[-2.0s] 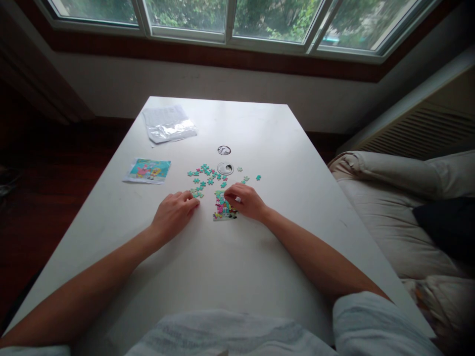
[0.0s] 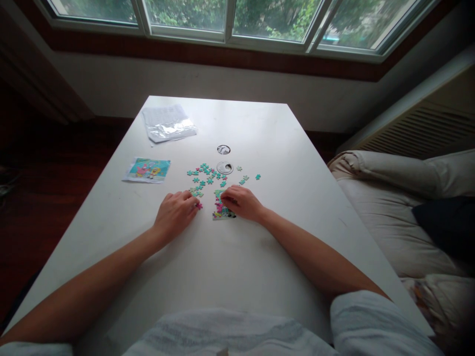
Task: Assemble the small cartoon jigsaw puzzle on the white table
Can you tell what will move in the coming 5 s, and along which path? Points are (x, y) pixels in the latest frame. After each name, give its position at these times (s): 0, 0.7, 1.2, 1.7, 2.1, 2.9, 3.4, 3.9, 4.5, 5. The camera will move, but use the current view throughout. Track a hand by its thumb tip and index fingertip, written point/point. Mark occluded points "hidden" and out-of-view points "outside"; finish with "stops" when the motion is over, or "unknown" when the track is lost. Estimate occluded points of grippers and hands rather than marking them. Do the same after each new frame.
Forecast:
pink jigsaw piece: (200, 206) (208, 208) (212, 209) (214, 211) (214, 211) (216, 211) (217, 211) (217, 211) hidden hidden
left hand: (197, 206)/(198, 206) (208, 207)/(208, 208) (211, 209)/(212, 210) (211, 210)/(214, 211) (211, 213)/(214, 213) (215, 231)/(223, 223) (214, 227)/(221, 224) (214, 231)/(219, 228) (214, 232)/(218, 228) (214, 231)/(221, 220)
right hand: (224, 201)/(223, 203) (221, 203)/(220, 205) (219, 204)/(219, 206) (218, 205)/(218, 206) (218, 204)/(219, 206) (220, 203)/(220, 204) (222, 201)/(222, 203) (226, 179)/(222, 177) (206, 170)/(201, 168) (200, 170)/(194, 167)

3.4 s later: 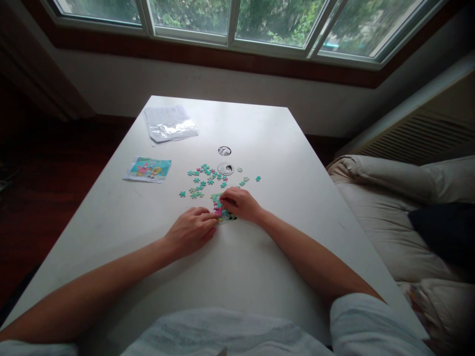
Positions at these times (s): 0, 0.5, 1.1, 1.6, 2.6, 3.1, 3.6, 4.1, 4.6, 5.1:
pink and teal jigsaw piece: (199, 170) (199, 170) (199, 170) (196, 169) (209, 183) (212, 190) (217, 180) (214, 194) (215, 203) (215, 205)
right hand: (222, 202)/(222, 204) (227, 181)/(223, 178) (207, 170)/(202, 169) (201, 171)/(195, 167) (210, 180)/(207, 177) (213, 188)/(213, 187) (220, 185)/(216, 176) (215, 194)/(215, 191) (217, 202)/(213, 202) (215, 200)/(212, 203)

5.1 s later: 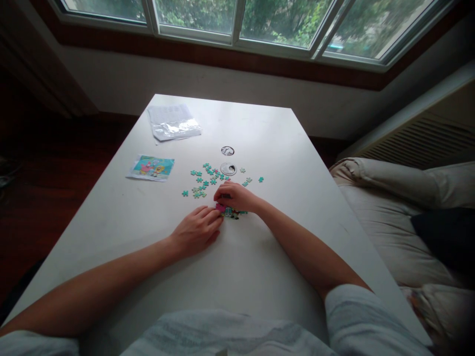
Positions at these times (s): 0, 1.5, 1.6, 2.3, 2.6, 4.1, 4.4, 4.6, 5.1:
teal jigsaw piece with pink edge: hidden hidden (228, 179) (228, 178) (230, 178) (234, 175) (234, 174) (237, 172) (232, 176)
left hand: (218, 230)/(224, 223) (216, 227)/(225, 218) (216, 226)/(225, 219) (216, 224)/(224, 209) stops
right hand: (218, 200)/(216, 203) (230, 179)/(228, 179) (238, 170)/(237, 170) (231, 181)/(227, 178) (232, 182)/(229, 179) (236, 179)/(231, 174) (235, 175)/(233, 172) (236, 173)/(239, 171) (234, 177)/(232, 172)

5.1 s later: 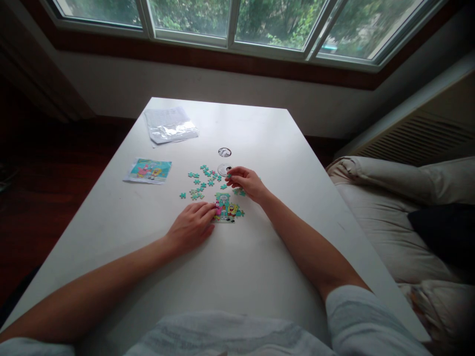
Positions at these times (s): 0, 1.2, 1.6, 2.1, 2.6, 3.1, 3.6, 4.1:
teal jigsaw piece with pink edge: (229, 177) (214, 201) (215, 200) (215, 201) (215, 201) (215, 201) (215, 201) hidden
teal and pink jigsaw piece: hidden hidden hidden hidden (212, 172) (213, 172) (211, 182) (211, 197)
left hand: (212, 225)/(220, 212) (212, 223)/(220, 214) (213, 223)/(220, 214) (213, 223)/(221, 213) (211, 223)/(219, 212) (219, 246)/(228, 237) (218, 239)/(227, 228) (219, 239)/(227, 228)
right hand: (230, 178)/(228, 173) (216, 198)/(211, 201) (214, 200)/(213, 198) (215, 197)/(215, 196) (212, 172)/(210, 170) (213, 171)/(213, 169) (213, 183)/(210, 180) (212, 197)/(209, 196)

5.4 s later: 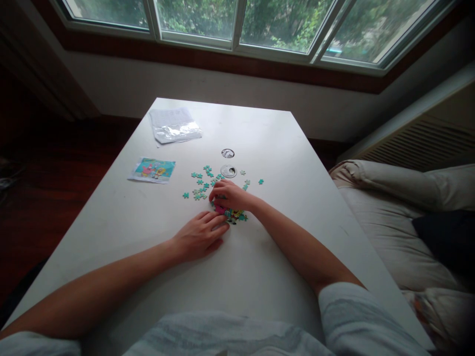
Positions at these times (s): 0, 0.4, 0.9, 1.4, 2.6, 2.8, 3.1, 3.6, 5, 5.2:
bunch of loose teal jigsaw pieces: (205, 180) (205, 180) (205, 180) (205, 180) (212, 180) (216, 179) (220, 179) (223, 179) (220, 185) (221, 184)
left hand: (221, 240)/(229, 228) (221, 239)/(230, 229) (221, 239)/(229, 229) (220, 238)/(228, 230) (204, 198)/(203, 181) (211, 192)/(207, 172) (219, 186)/(218, 169) (221, 183)/(221, 169) (206, 175)/(210, 169) (207, 175)/(210, 170)
right hand: (215, 201)/(211, 202) (216, 202)/(213, 202) (212, 203)/(213, 202) (227, 182)/(223, 184) (238, 189)/(240, 173) (234, 194)/(235, 174) (232, 194)/(232, 177) (231, 199)/(225, 181) (242, 187)/(236, 181) (245, 183)/(240, 181)

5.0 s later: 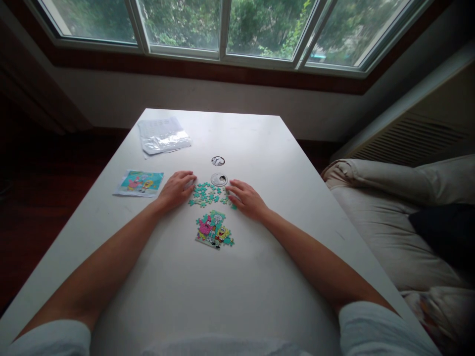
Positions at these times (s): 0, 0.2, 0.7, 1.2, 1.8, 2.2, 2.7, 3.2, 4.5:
left hand: (194, 186)/(198, 179) (194, 185)/(198, 180) (203, 194)/(210, 190) (194, 185)/(202, 183) (189, 181)/(194, 181) (193, 184)/(194, 186) (197, 202)/(199, 202) (192, 206)/(196, 205) (196, 199)/(191, 202)

